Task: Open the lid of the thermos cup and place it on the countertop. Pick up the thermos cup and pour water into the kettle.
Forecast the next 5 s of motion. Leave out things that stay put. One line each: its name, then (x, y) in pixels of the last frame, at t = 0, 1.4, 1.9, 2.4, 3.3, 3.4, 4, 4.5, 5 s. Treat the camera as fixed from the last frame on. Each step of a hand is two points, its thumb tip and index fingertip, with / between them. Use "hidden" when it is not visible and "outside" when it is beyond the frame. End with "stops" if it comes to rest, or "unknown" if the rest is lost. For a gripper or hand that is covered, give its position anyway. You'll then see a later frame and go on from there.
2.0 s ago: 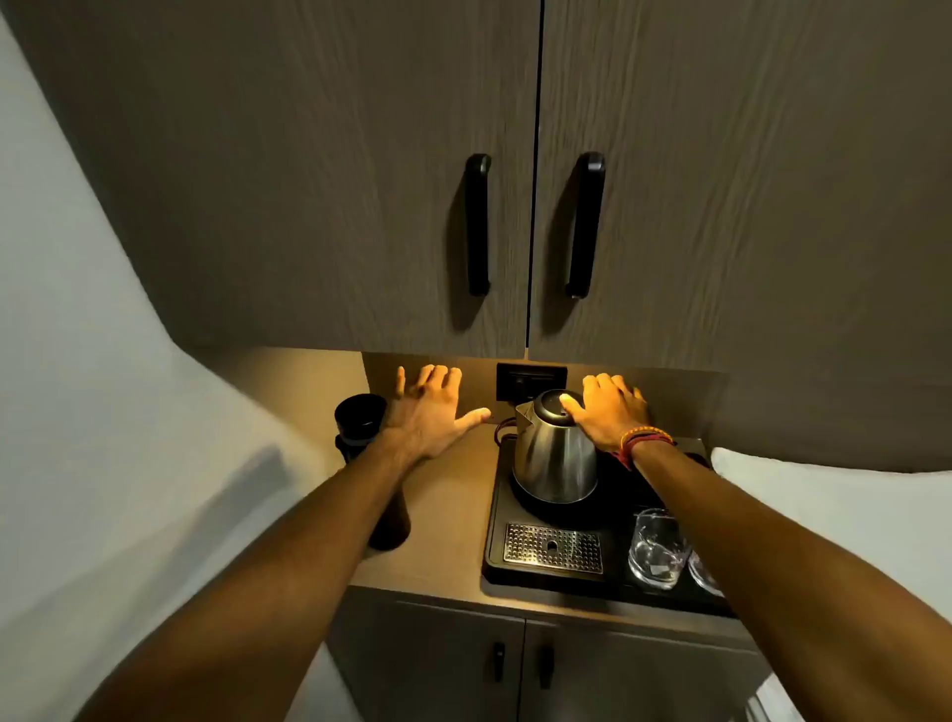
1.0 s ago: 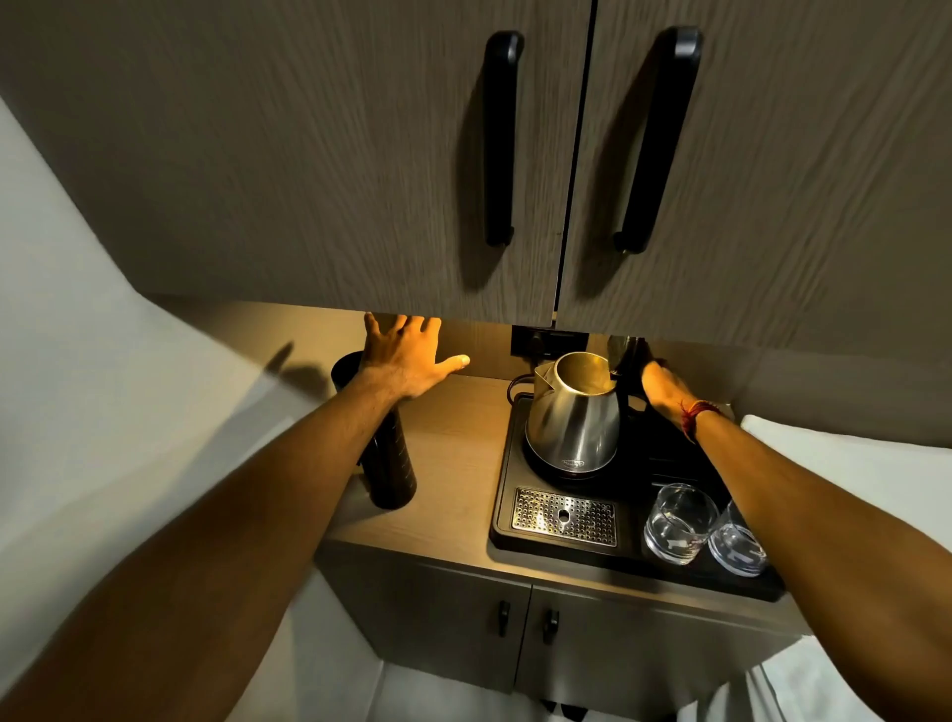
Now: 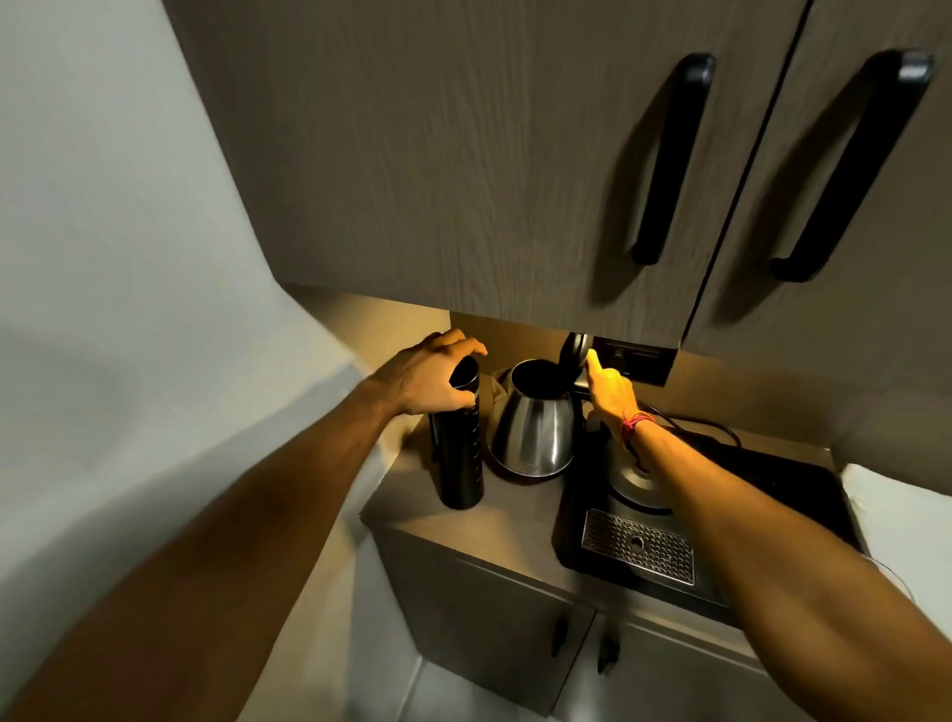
stainless steel electric kettle: (533, 423) hidden (515, 432) (514, 428) (517, 434) stops
black thermos cup: (458, 444) (458, 444) (458, 444) (453, 424) (453, 406) stops
round black thermos lid: (463, 368) (512, 516) (501, 517) stops
left hand: (473, 399)/(480, 352) (521, 541)/(510, 498) (478, 415)/(418, 393) (484, 429)/(439, 397) (479, 427)/(448, 386) (476, 429)/(446, 383) (470, 433)/(442, 388) stops

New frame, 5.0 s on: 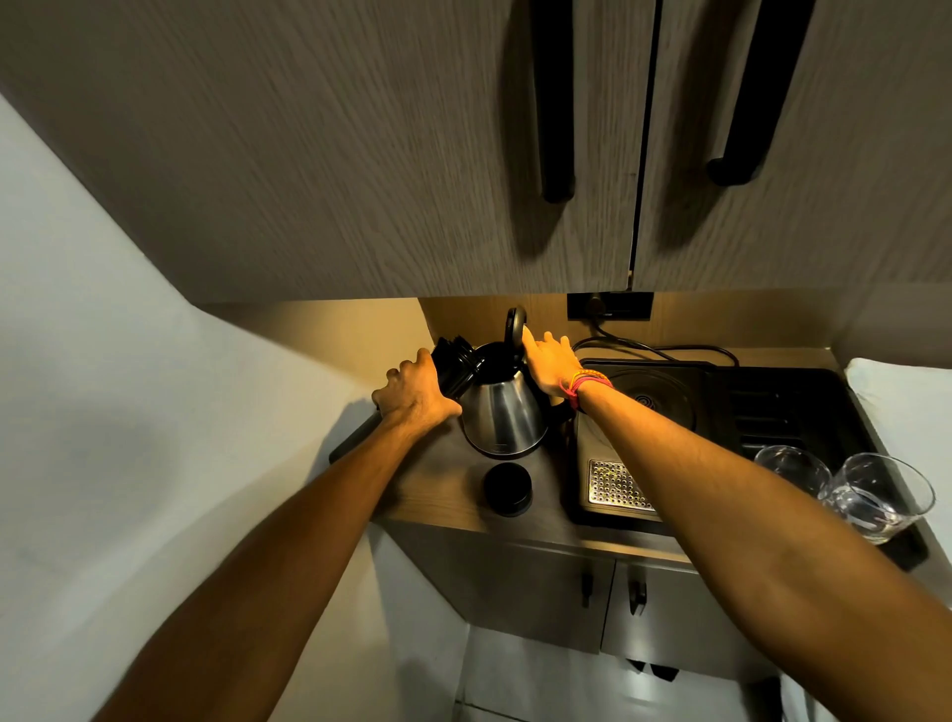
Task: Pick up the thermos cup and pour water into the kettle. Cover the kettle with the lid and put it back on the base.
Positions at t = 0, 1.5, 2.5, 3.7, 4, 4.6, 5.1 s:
stainless steel electric kettle: (504, 405) (481, 412) (483, 420) (483, 420) (483, 420) (483, 420) (502, 410)
black thermos cup: (431, 386) (411, 413) (410, 414) (414, 428) (419, 435) (411, 411) (411, 411)
round black thermos lid: (507, 488) (507, 488) (507, 488) (382, 353) stops
left hand: (454, 413)/(423, 369) (438, 411)/(386, 399) (503, 417)/(476, 353) (420, 395)/(384, 374) (412, 404)/(387, 384) (525, 455)/(483, 401) (522, 419)/(488, 342)
right hand: (544, 366)/(534, 325) (477, 359)/(510, 351) (497, 378)/(500, 349) (376, 384)/(346, 343) (338, 384)/(399, 347) (506, 371)/(519, 338) (549, 377)/(545, 359)

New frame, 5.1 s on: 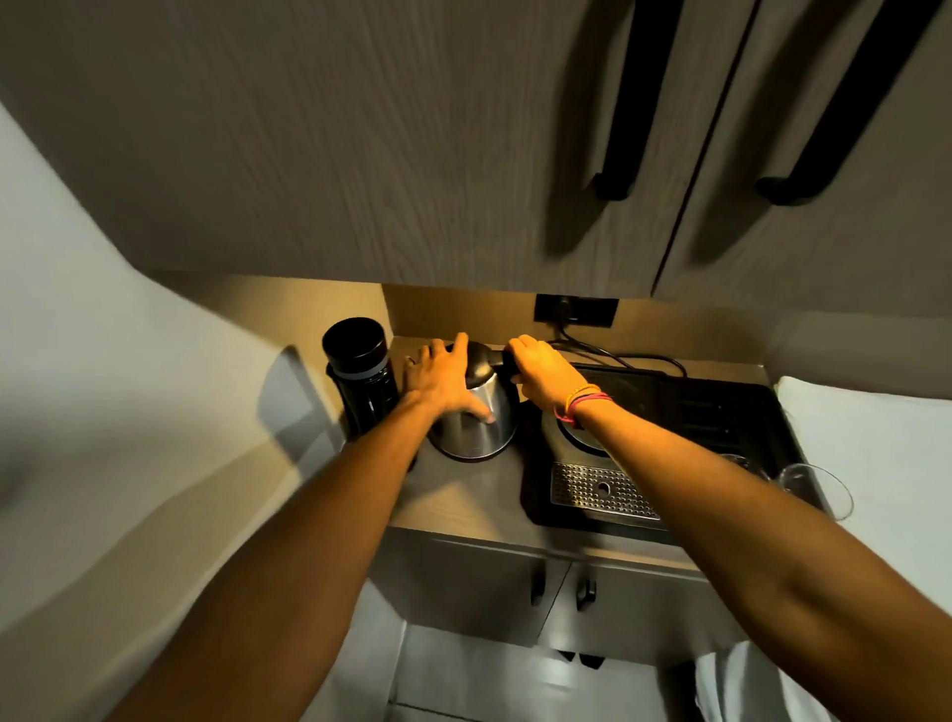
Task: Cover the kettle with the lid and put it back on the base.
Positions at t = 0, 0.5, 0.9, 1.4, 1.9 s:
stainless steel electric kettle: (476, 408) (586, 377) (625, 387) (629, 393) (641, 394)
left hand: (493, 418)/(462, 337) (614, 382)/(572, 309) (660, 393)/(620, 312) stops
right hand: (522, 377)/(519, 358) (649, 343)/(630, 331) (688, 357)/(675, 333) (684, 360)/(668, 332) (692, 373)/(709, 327)

